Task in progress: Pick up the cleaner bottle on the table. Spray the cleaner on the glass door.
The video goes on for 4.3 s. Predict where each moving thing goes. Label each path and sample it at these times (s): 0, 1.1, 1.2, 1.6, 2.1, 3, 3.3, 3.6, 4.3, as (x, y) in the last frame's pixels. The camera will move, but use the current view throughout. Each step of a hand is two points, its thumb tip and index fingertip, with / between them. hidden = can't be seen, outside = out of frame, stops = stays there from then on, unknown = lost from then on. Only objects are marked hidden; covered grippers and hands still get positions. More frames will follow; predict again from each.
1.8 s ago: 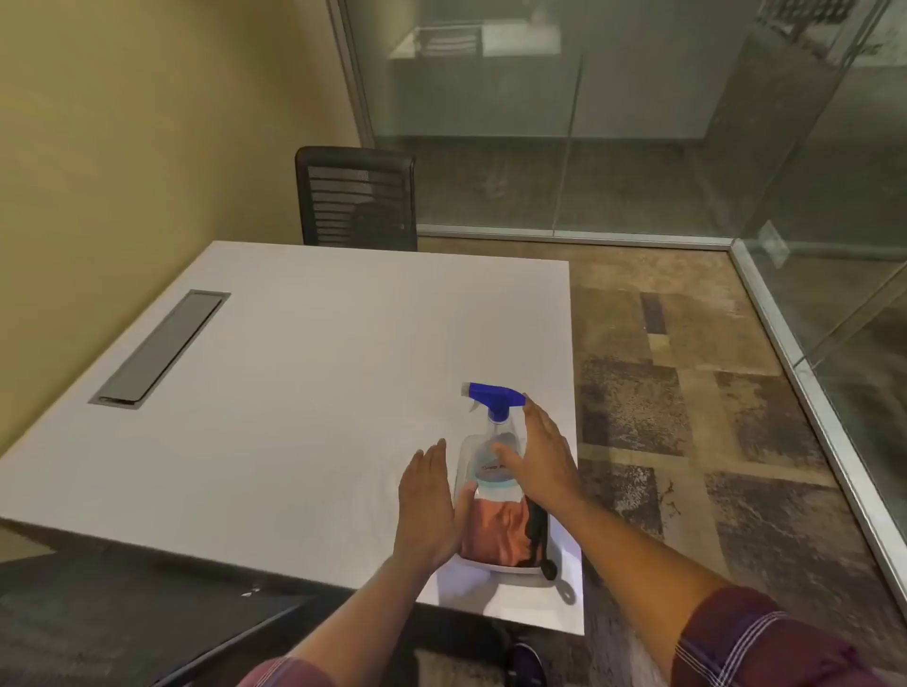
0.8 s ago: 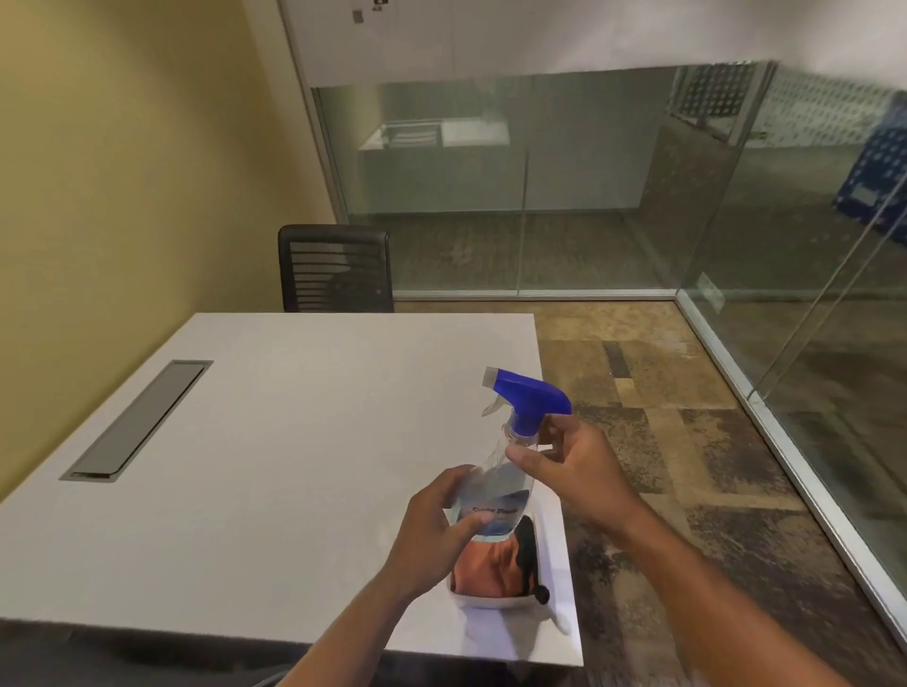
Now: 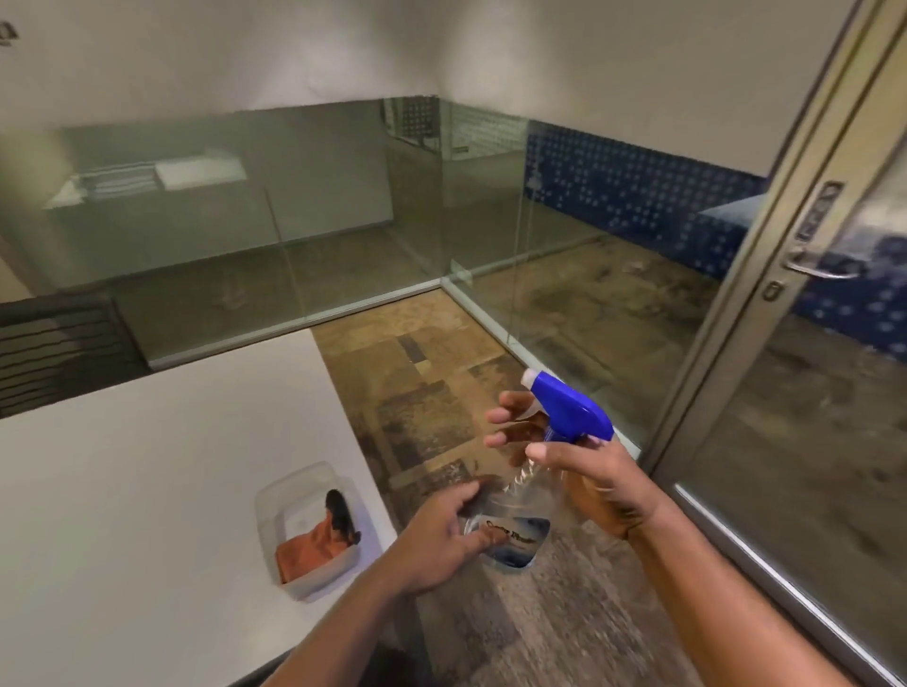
clear spray bottle with blue trigger head: (533, 479) outside outside outside outside outside outside outside outside
left hand: (504, 527)/(499, 488) outside outside outside outside outside outside outside outside
right hand: (524, 448)/(508, 400) outside outside outside outside outside outside outside outside

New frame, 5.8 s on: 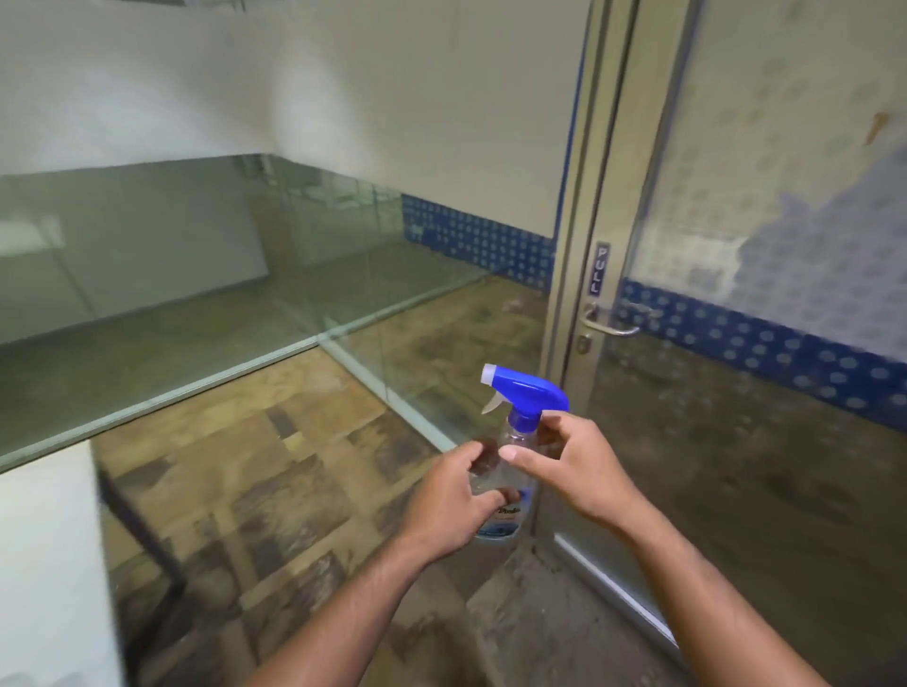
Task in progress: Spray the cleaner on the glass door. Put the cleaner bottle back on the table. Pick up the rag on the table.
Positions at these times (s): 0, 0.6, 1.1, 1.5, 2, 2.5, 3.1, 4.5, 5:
clear spray bottle with blue trigger head: (512, 453) (84, 618) outside outside outside outside outside stops
orange rag with black trim: hidden outside outside outside outside outside outside outside (151, 650)
left hand: (516, 495)/(498, 468) (180, 631)/(168, 589) outside outside outside outside outside outside (54, 578)/(220, 537)
right hand: (503, 455)/(512, 442) (163, 616)/(157, 593) outside outside outside outside outside outside (137, 597)/(209, 508)

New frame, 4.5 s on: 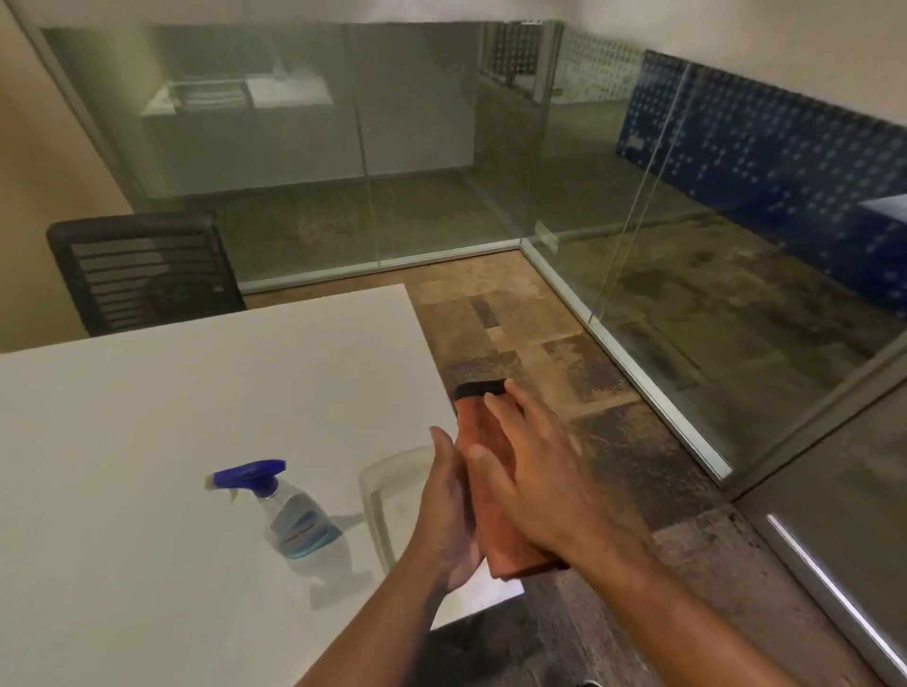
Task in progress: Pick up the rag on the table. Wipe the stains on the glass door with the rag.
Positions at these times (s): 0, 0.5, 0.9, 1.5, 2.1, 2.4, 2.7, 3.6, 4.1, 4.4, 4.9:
orange rag with black trim: (496, 482) (815, 498) outside outside outside outside outside outside outside hidden outside
left hand: (454, 421)/(503, 418) (740, 406)/(808, 419) outside outside outside outside outside outside outside outside outside
right hand: (484, 444)/(496, 389) (778, 446)/(797, 388) outside outside unknown

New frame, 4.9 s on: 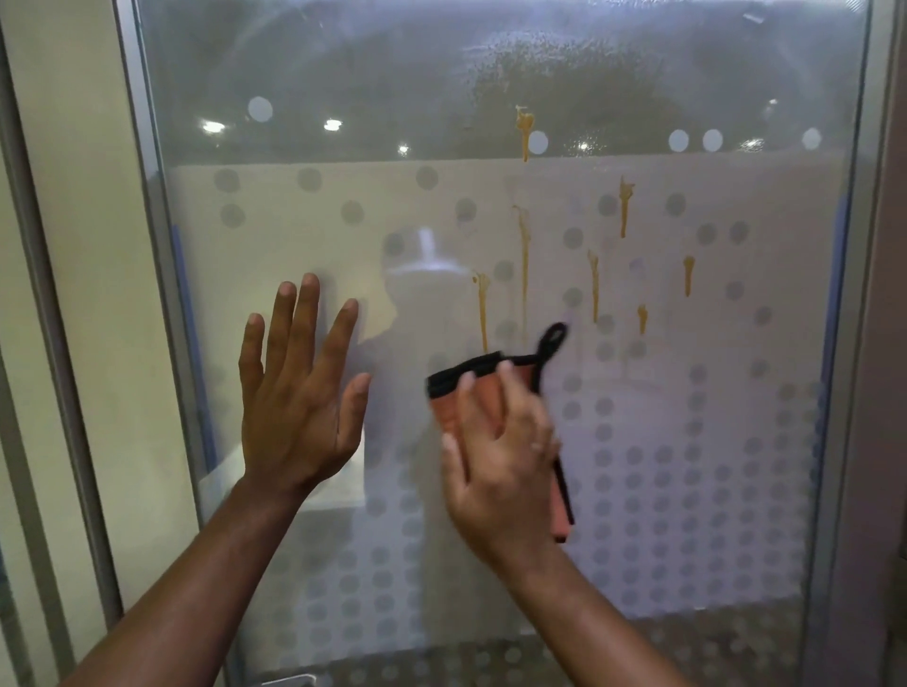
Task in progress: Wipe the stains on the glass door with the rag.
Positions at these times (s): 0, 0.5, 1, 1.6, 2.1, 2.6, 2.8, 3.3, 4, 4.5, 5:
orange rag with black trim: (496, 439) (565, 426) (560, 443) (632, 403) (695, 346) (643, 360) (745, 308) (630, 320) (717, 335) (523, 351) (547, 379)
left hand: (355, 366)/(336, 297) (356, 367)/(336, 297) (356, 366)/(336, 298) (388, 344)/(359, 276) (396, 342)/(366, 272) (396, 343)/(365, 274) (396, 344)/(366, 273) (399, 344)/(368, 273) (330, 329)/(303, 261) (320, 333)/(299, 267) (306, 339)/(291, 270)
right hand: (453, 429)/(474, 373) (552, 428)/(555, 371) (521, 441)/(544, 380) (611, 415)/(605, 360) (643, 340)/(676, 284) (626, 369)/(607, 319) (716, 299)/(760, 232) (589, 318)/(605, 259) (699, 316)/(745, 266) (480, 351)/(504, 286) (542, 387)/(518, 343)

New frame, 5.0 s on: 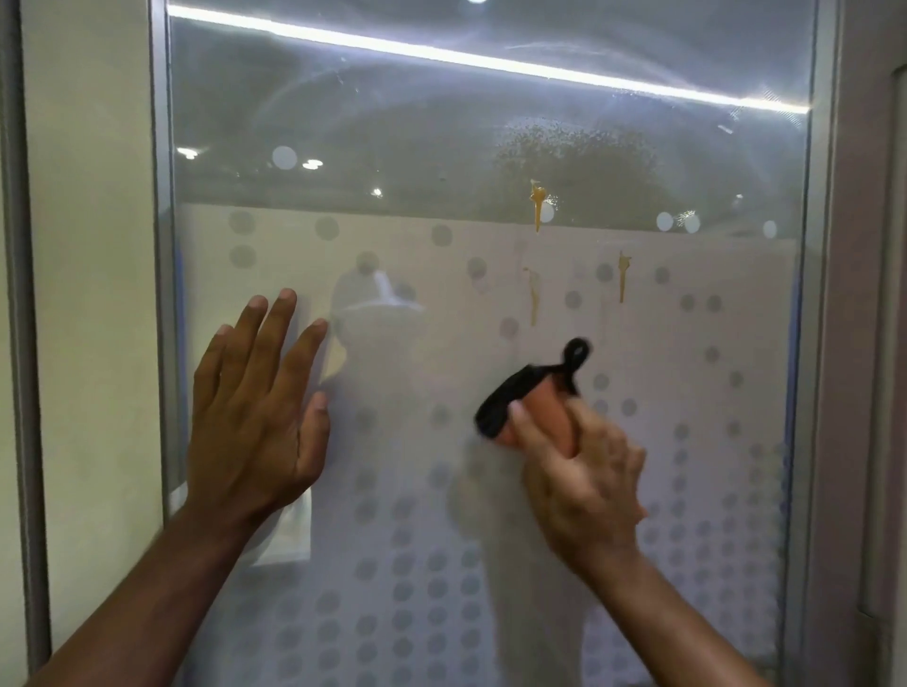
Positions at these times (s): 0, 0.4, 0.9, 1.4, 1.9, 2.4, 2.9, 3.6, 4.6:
orange rag with black trim: (553, 436) (661, 417) (410, 432) (371, 165) (368, 459) (526, 473) (758, 377) (687, 226) (637, 285)
left hand: (314, 388)/(303, 316) (321, 388)/(304, 317) (298, 391)/(282, 311) (293, 391)/(255, 309) (255, 397)/(228, 305) (391, 388)/(346, 307) (403, 386)/(368, 302) (411, 384)/(356, 310) (401, 387)/(369, 302)
right hand: (545, 443)/(526, 399) (633, 404)/(675, 358) (399, 415)/(363, 372) (348, 162)/(338, 88) (348, 486)/(302, 448) (516, 481)/(492, 441) (736, 367)/(771, 314) (660, 228)/(665, 164) (607, 291)/(603, 243)

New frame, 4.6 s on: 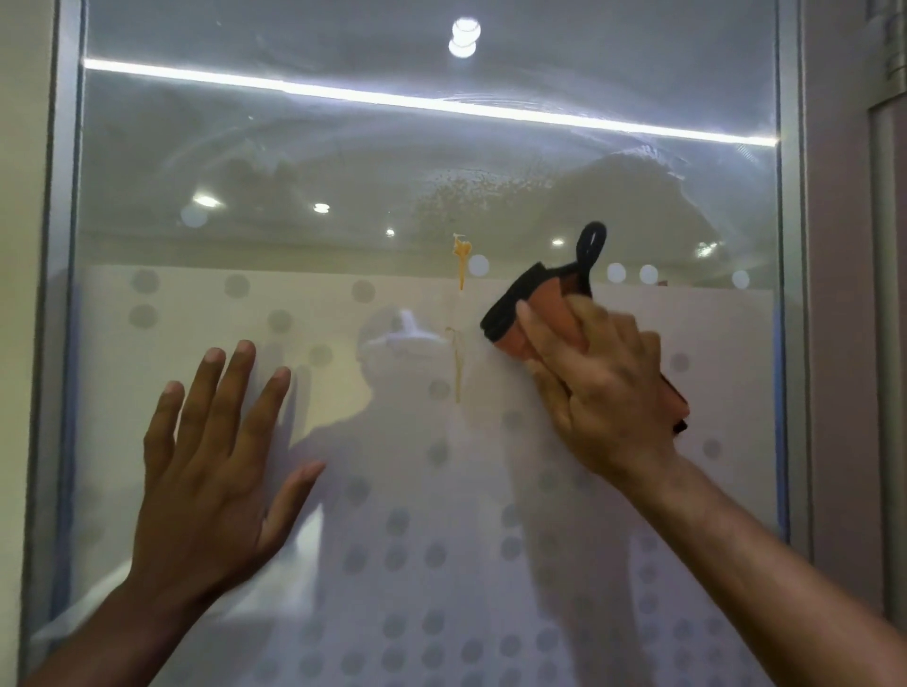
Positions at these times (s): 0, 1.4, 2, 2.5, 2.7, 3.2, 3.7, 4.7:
orange rag with black trim: (574, 347) (351, 403) (586, 356) (680, 254) (624, 231) (346, 272) (587, 283) (348, 184)
left hand: (307, 460)/(271, 367) (276, 471)/(208, 360) (311, 392)/(250, 299) (263, 356)/(198, 272) (261, 356)/(206, 275) (240, 356)/(168, 269) (249, 358)/(184, 272) (166, 346)/(136, 254)
right hand: (541, 352)/(535, 300) (324, 408)/(310, 340) (563, 358)/(568, 288) (666, 219)/(709, 184) (597, 193)/(638, 147) (313, 283)/(298, 205) (574, 290)/(582, 223) (307, 176)/(320, 106)

